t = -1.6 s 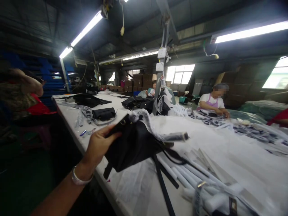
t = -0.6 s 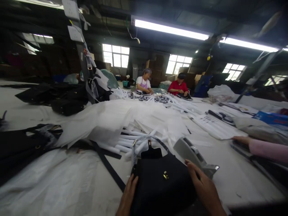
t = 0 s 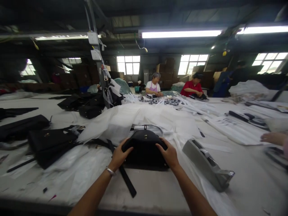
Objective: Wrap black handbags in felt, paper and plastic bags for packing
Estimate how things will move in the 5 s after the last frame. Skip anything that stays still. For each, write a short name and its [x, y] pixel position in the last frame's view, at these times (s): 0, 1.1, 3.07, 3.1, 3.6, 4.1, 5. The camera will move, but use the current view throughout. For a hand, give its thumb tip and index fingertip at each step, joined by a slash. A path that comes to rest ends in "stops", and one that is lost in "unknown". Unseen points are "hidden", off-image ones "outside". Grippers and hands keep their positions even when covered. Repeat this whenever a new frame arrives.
black handbag: [145, 151] [148, 167] [148, 169] [148, 168] hidden hidden [146, 175]
white wrapping sheet: hidden hidden hidden hidden [161, 124] [152, 139] [145, 168]
left hand: [132, 148]/[129, 138] [135, 179]/[146, 163] [142, 184]/[146, 176] [142, 184]/[146, 176] unknown
right hand: [158, 144]/[160, 138] [168, 178]/[154, 160] [148, 177]/[150, 180] [149, 176]/[151, 180] [162, 125]/[162, 120] [146, 152]/[147, 154] [142, 193]/[136, 162]

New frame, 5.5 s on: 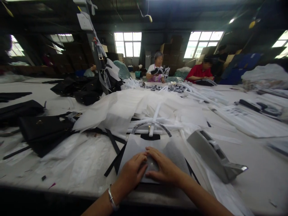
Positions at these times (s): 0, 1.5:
right hand: [148, 175]/[146, 154] [154, 163]/[151, 164]

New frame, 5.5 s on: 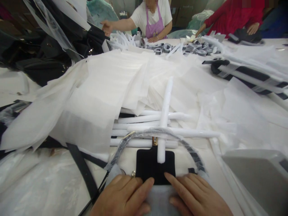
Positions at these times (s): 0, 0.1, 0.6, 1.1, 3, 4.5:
black handbag: [155, 195] [156, 205] outside outside outside outside
white wrapping sheet: [157, 200] [158, 204] outside outside outside outside
left hand: [150, 205]/[150, 183] [144, 212]/[151, 198] outside outside outside outside
right hand: [177, 196]/[167, 178] outside/[169, 184] outside outside outside outside

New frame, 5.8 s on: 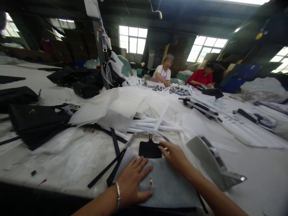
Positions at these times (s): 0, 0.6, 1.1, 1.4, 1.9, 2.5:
white wrapping sheet: [155, 180] [154, 183] [153, 186] [152, 185] [151, 181] [152, 180]
left hand: [150, 197]/[153, 167] [152, 197]/[153, 167] [152, 196]/[150, 176] [148, 196]/[150, 184] [148, 198]/[154, 195] [151, 198]/[154, 194]
right hand: [160, 149]/[158, 145] [154, 163]/[150, 162] [155, 189]/[151, 180] [152, 190]/[151, 183] [152, 184]/[150, 185] [158, 208]/[151, 179]

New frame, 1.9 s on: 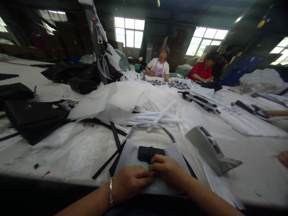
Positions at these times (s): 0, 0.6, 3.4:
white foam tube: [163, 114] [163, 114] [177, 112]
left hand: [149, 184]/[155, 181] [152, 184]/[155, 180] [147, 181]/[157, 174]
right hand: [152, 172]/[151, 173] [159, 193]/[152, 167] [179, 116]/[180, 112]

